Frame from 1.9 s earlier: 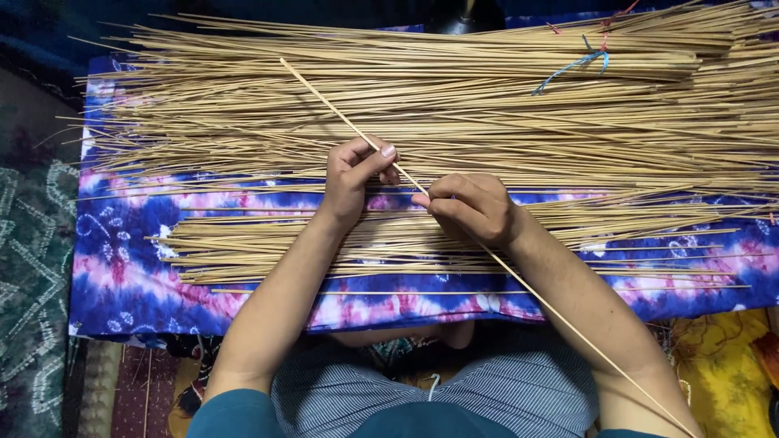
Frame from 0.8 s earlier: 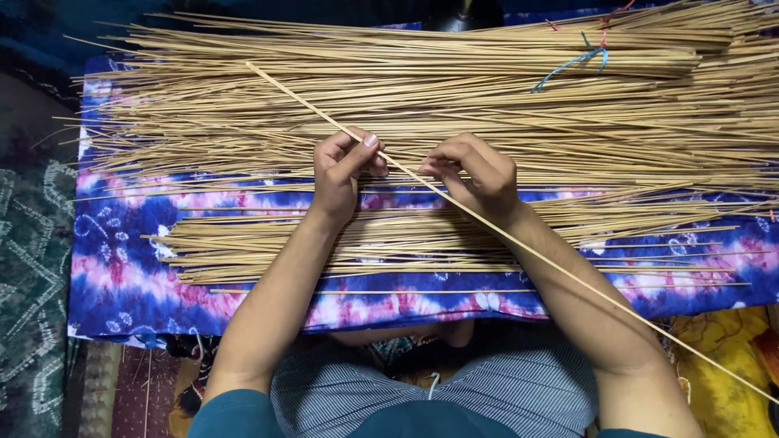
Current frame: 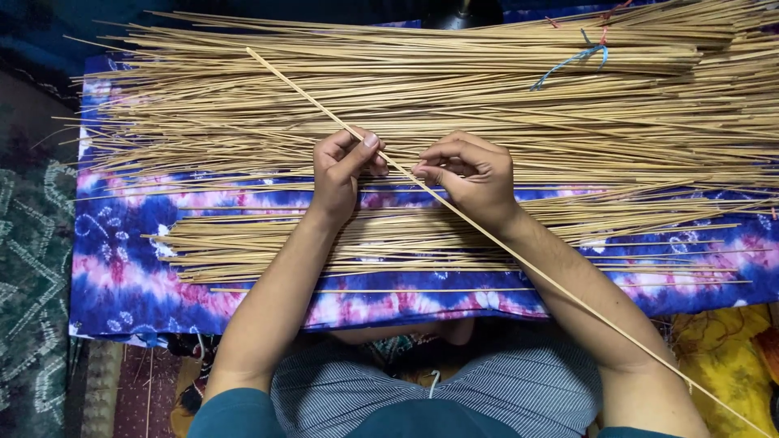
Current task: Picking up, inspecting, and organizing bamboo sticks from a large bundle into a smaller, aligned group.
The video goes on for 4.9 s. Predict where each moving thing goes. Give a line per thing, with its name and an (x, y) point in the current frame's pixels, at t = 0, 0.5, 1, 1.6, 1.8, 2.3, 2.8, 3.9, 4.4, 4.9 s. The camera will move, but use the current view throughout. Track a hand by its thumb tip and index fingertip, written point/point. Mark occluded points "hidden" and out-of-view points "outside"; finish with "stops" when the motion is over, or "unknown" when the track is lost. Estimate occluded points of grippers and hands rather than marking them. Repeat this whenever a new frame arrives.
right hand: (419, 166)/(422, 153) (419, 167)/(425, 154) (418, 165)/(422, 154) (425, 158)/(429, 140) (421, 164)/(426, 145) (417, 166)/(419, 154) (419, 164)/(423, 150) (438, 153)/(445, 129) (472, 147)/(482, 108) (470, 156)/(475, 113)

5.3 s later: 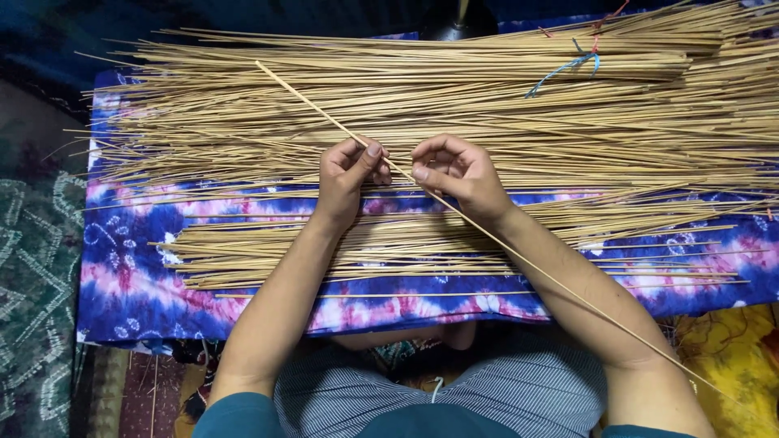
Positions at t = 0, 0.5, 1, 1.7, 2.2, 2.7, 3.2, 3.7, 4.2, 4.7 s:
left hand: (377, 144)/(385, 154) (360, 135)/(369, 151) (368, 136)/(375, 152) (372, 140)/(375, 163) (378, 145)/(379, 159) (324, 122)/(339, 140) (332, 127)/(348, 144) (328, 126)/(346, 142) (336, 128)/(352, 146) (336, 131)/(352, 148)
right hand: (416, 172)/(415, 149) (416, 189)/(400, 168) (417, 190)/(396, 161) (416, 192)/(397, 158) (416, 193)/(397, 157) (416, 193)/(396, 164) (412, 184)/(405, 188) (414, 176)/(410, 195) (415, 190)/(417, 196) (412, 194)/(417, 196)

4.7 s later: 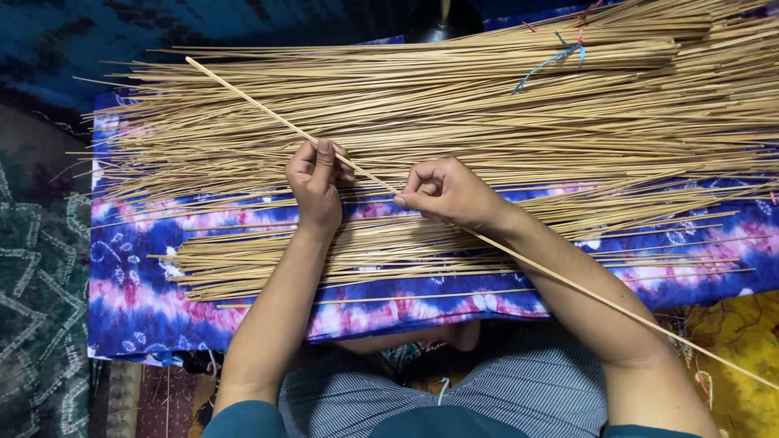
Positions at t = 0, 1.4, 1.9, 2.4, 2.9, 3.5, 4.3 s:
long thin bamboo stick: (472, 232) (469, 225) (471, 222) (467, 208) (465, 211) (459, 205) (456, 201)
left hand: (323, 140)/(341, 155) (312, 136)/(330, 153) (333, 140)/(342, 153) (372, 158)/(371, 161) (385, 167)/(380, 170) (379, 161)/(380, 174) (376, 161)/(384, 167)
right hand: (402, 197)/(407, 199) (400, 198)/(406, 201) (402, 199)/(408, 195) (409, 185)/(411, 192) (410, 192)/(412, 194) (409, 183)/(411, 191) (409, 171)/(412, 188)

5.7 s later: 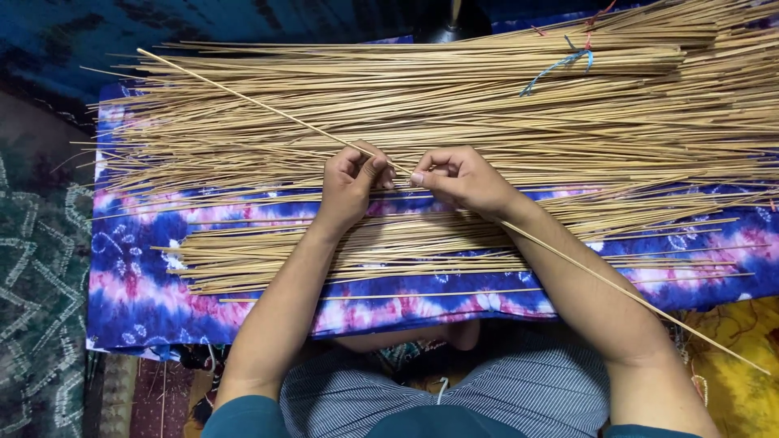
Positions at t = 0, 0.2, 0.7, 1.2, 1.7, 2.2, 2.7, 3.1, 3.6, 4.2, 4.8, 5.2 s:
left hand: (384, 155)/(389, 164) (382, 154)/(389, 162) (386, 156)/(390, 166) (390, 162)/(391, 169) (394, 166)/(394, 169) (376, 154)/(380, 167) (381, 154)/(373, 173) (387, 155)/(375, 176) (392, 161)/(388, 162) (393, 166)/(390, 169) (394, 164)/(393, 168) (392, 164)/(394, 161)
right hand: (416, 176)/(415, 183) (420, 171)/(417, 177) (419, 174)/(411, 179) (416, 174)/(409, 181) (417, 183)/(415, 190) (416, 184)/(414, 188) (417, 191)/(417, 190) (414, 192)/(416, 193) (421, 179)/(425, 185) stops

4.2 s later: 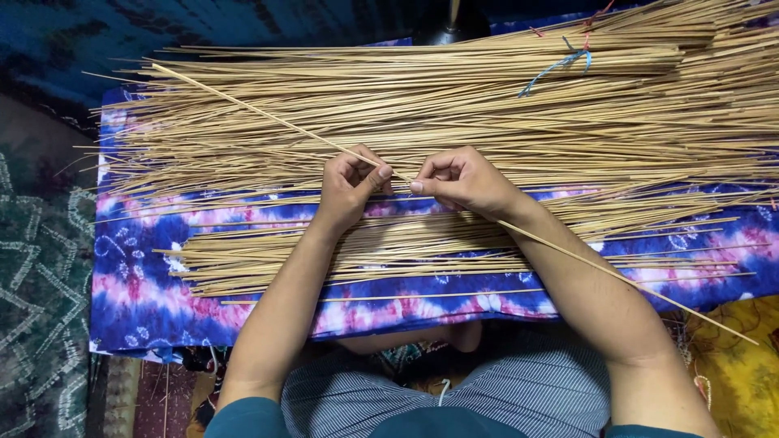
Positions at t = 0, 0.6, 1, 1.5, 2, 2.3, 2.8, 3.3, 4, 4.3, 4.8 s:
left hand: (391, 168)/(388, 171) (392, 166)/(391, 170) (391, 165)/(392, 163) (387, 167)/(391, 166) (387, 162)/(391, 163) (390, 162)/(393, 167) (388, 164)/(393, 164) (386, 163)/(393, 164) (387, 168)/(394, 169) (386, 168)/(393, 175) (387, 179)/(391, 188)

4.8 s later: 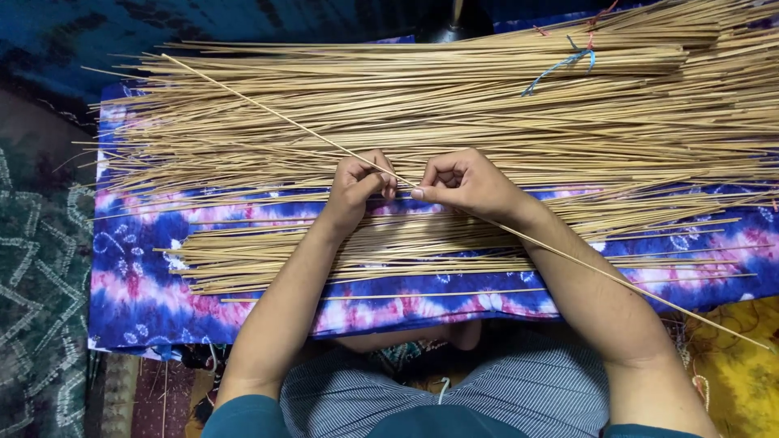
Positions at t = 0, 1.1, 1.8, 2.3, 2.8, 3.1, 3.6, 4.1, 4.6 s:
left hand: (390, 177)/(394, 187) (393, 180)/(396, 190) (394, 184)/(389, 195) (397, 186)/(386, 197) (397, 185)/(391, 197) (398, 188)/(390, 199) (396, 188)/(389, 198) (402, 189)/(398, 198) (404, 187)/(396, 199)

